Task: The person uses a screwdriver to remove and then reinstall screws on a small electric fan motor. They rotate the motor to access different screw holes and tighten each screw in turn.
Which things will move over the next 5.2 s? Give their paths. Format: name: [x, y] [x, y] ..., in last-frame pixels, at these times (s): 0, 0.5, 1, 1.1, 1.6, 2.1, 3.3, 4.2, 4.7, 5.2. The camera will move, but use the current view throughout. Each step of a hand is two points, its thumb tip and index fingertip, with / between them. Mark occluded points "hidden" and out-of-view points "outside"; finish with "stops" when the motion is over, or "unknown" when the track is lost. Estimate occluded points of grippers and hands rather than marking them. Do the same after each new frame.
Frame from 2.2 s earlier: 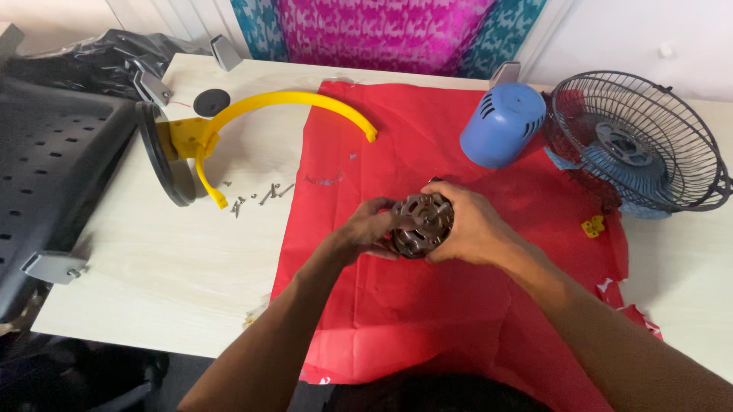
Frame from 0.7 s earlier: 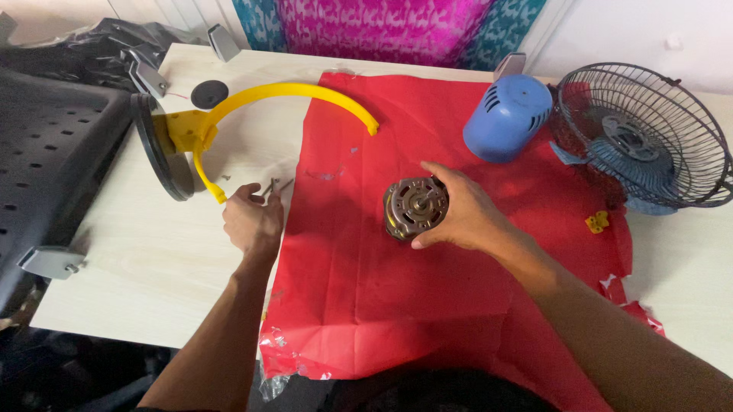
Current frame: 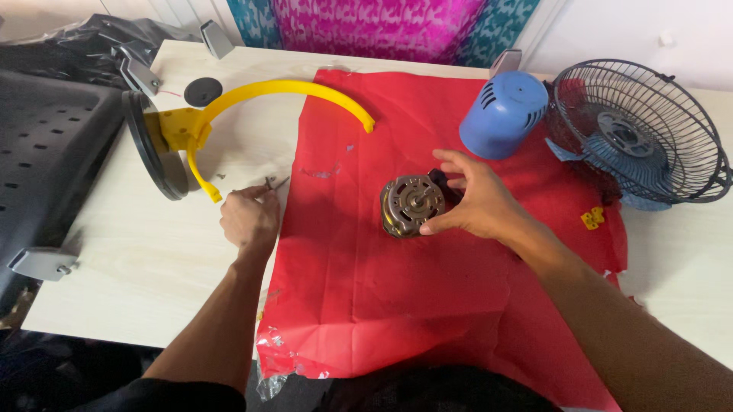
long metal screw: [268, 185] [270, 185] [390, 184] [399, 184] [448, 185] [482, 176] [413, 212] [411, 214] [414, 215] hidden
left hand: [271, 194]/[262, 188] [275, 184]/[271, 190] [392, 180]/[391, 193] [408, 191]/[406, 204] [400, 187]/[391, 178] [410, 247]/[404, 163] [428, 235]/[377, 172] [434, 231]/[387, 172] [423, 231]/[386, 175] [422, 237]/[385, 178]
right hand: [424, 233]/[436, 151] [434, 229]/[440, 150] [411, 216]/[403, 180] [411, 205]/[406, 181] [441, 191]/[441, 178] [467, 179]/[462, 173] [418, 213]/[418, 205] [419, 220]/[414, 209] [418, 218]/[417, 207] [410, 222]/[422, 220]

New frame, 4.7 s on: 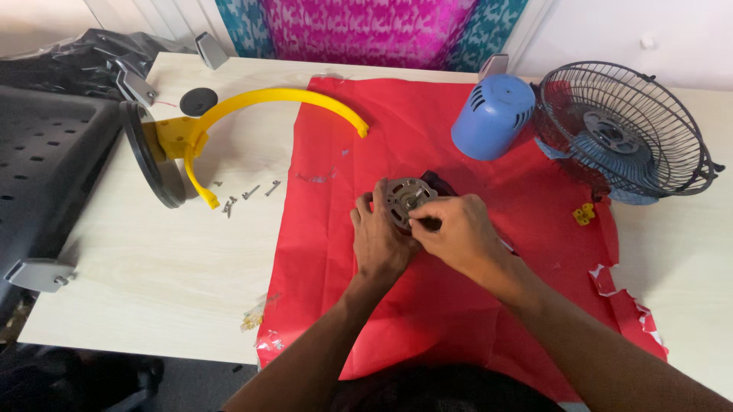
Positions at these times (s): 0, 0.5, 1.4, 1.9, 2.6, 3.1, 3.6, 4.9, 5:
screwdriver with red and black handle: [442, 188] [442, 188] [442, 188] [442, 188] [457, 205] [461, 195] [478, 133] [453, 166] [455, 147]
left hand: [419, 235]/[381, 180] [418, 240]/[379, 182] [411, 239]/[389, 210] [399, 242]/[403, 218] [399, 221]/[391, 217] [401, 221]/[398, 207] [409, 226]/[397, 203] [412, 218]/[409, 204] [412, 218]/[409, 204]
right hand: [412, 221]/[411, 210] [405, 225]/[417, 223] [401, 230]/[400, 221] [398, 237]/[412, 228] [460, 218]/[471, 187] [460, 206]/[467, 200] [468, 143]/[468, 135] [435, 168]/[442, 182] [440, 144]/[436, 154]

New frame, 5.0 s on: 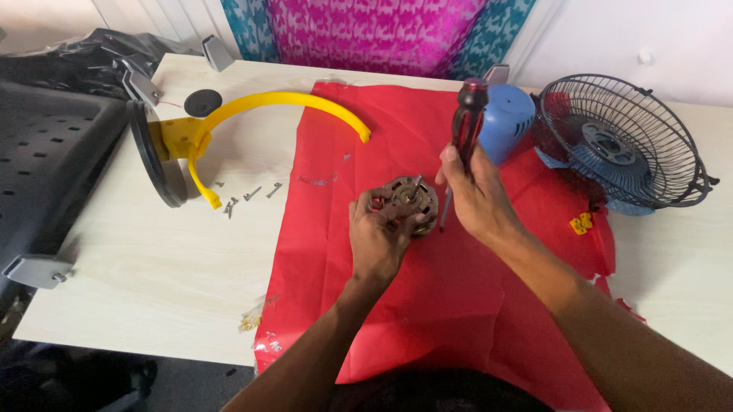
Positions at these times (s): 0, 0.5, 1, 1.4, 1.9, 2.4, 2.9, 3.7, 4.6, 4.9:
round metal fan motor: [410, 205] [410, 204] [409, 204] [408, 203] [408, 204] [407, 205] [400, 209] [403, 212] [393, 213] [402, 203]
screwdriver with red and black handle: [460, 149] [458, 134] [455, 139] [460, 136] [460, 139] [459, 142] [441, 174] [449, 176] [425, 202] [410, 214]
left hand: [415, 220]/[412, 206] [417, 218]/[409, 207] [412, 217]/[409, 204] [416, 217]/[409, 207] [415, 217]/[408, 207] [413, 218]/[406, 203] [408, 227]/[410, 212] [406, 228]/[399, 228] [396, 221]/[385, 216] [397, 228]/[386, 218]
right hand: [445, 146]/[441, 157] [432, 143]/[441, 144] [424, 158]/[433, 155] [431, 152]/[438, 148] [430, 152]/[438, 149] [423, 168]/[428, 157] [408, 206]/[425, 192] [423, 215]/[422, 195] [405, 212]/[413, 208] [394, 228]/[407, 224]

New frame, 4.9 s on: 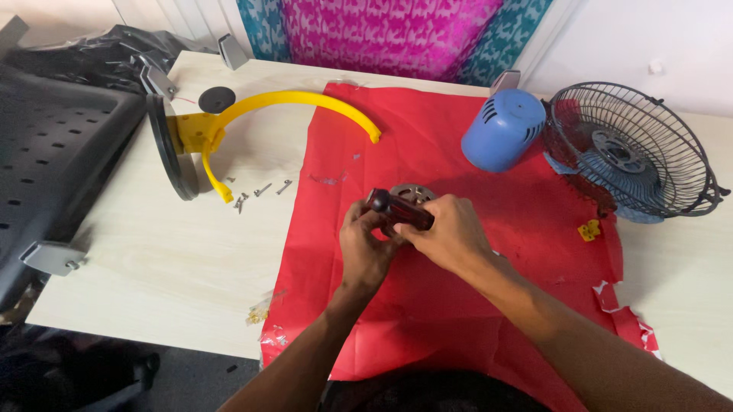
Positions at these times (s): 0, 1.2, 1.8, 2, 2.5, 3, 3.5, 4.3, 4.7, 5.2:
round metal fan motor: [409, 206] [417, 209] [416, 207] [417, 211] [417, 213] [416, 217] stops
screwdriver with red and black handle: [417, 216] [441, 201] [456, 197] [459, 202] [463, 204] [459, 212] [461, 214] [456, 212] [459, 218] [456, 219]
left hand: [404, 230]/[392, 220] [424, 230]/[419, 185] [414, 234]/[417, 181] [417, 235]/[413, 195] [414, 245]/[420, 191] [412, 251]/[413, 207] stops
right hand: [401, 230]/[414, 226] [427, 210]/[431, 203] [429, 209]/[434, 210] [431, 213]/[439, 211] [435, 222]/[434, 217] [434, 223]/[433, 224] [439, 225]/[445, 233] [433, 216]/[436, 228] [431, 211]/[433, 228] [426, 223]/[428, 227]

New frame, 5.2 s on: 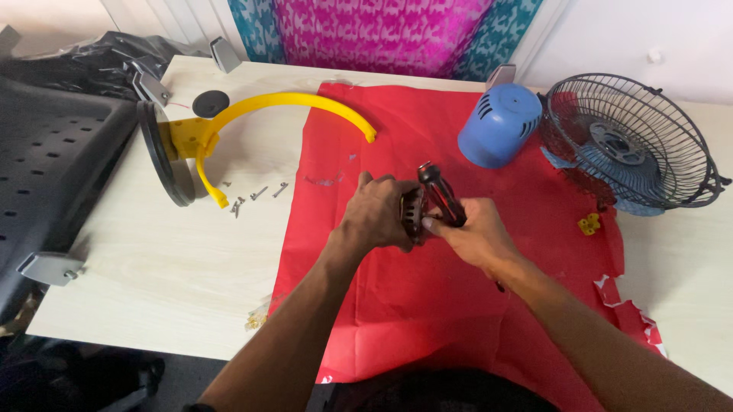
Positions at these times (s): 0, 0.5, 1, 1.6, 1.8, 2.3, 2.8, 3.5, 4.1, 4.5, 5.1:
round metal fan motor: [411, 215] [413, 215] [411, 216] [411, 215] [411, 214] [399, 201] [397, 201] [407, 201] [419, 203] stops
screwdriver with red and black handle: [456, 216] [453, 217] [451, 224] [454, 220] [458, 220] [508, 160] [513, 160] [506, 140] [443, 159] [450, 166] [485, 150]
left hand: [410, 249]/[414, 202] [407, 251]/[416, 199] [408, 249]/[415, 194] [406, 250]/[414, 197] [409, 249]/[414, 196] [403, 233]/[397, 182] [401, 234]/[397, 184] [416, 231]/[395, 181] [442, 233]/[397, 195] [434, 233]/[391, 185] [411, 215]/[402, 197]
right hand: [425, 221]/[428, 225] [427, 209]/[428, 228] [424, 223]/[426, 229] [426, 204]/[431, 229] [437, 195]/[437, 226] [501, 150]/[496, 157] [500, 148]/[500, 153] [477, 140]/[494, 128] [419, 192]/[422, 164] [424, 187]/[433, 163] [458, 166]/[483, 136]

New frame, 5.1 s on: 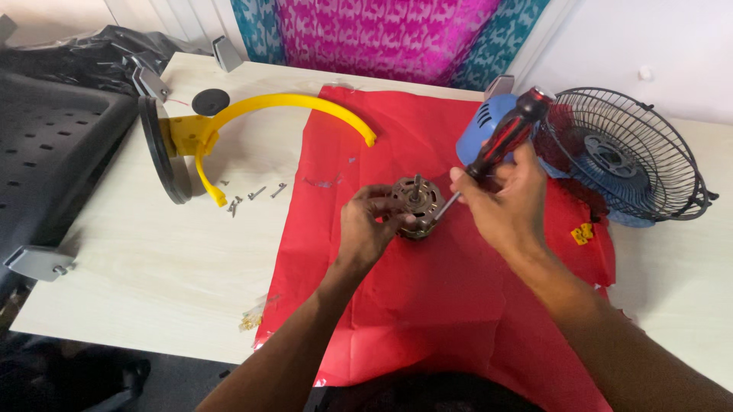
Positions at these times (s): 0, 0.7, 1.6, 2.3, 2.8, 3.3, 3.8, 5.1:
screwdriver with red and black handle: [487, 159] [478, 209] [504, 187] [463, 203] [474, 208] [460, 202] [478, 207] [458, 204]
left hand: [411, 220]/[402, 202] [424, 239]/[417, 213] [428, 234]/[426, 217] [428, 236]/[421, 219] [433, 234]/[429, 225] [434, 231]/[431, 227] [441, 232]/[431, 225] [438, 230]/[431, 219]
right hand: [459, 174]/[485, 145] [464, 220]/[483, 197] [465, 194]/[511, 166] [432, 224]/[435, 206] [433, 220]/[460, 213] [432, 224]/[441, 219] [427, 227]/[445, 202] [428, 230]/[430, 217]

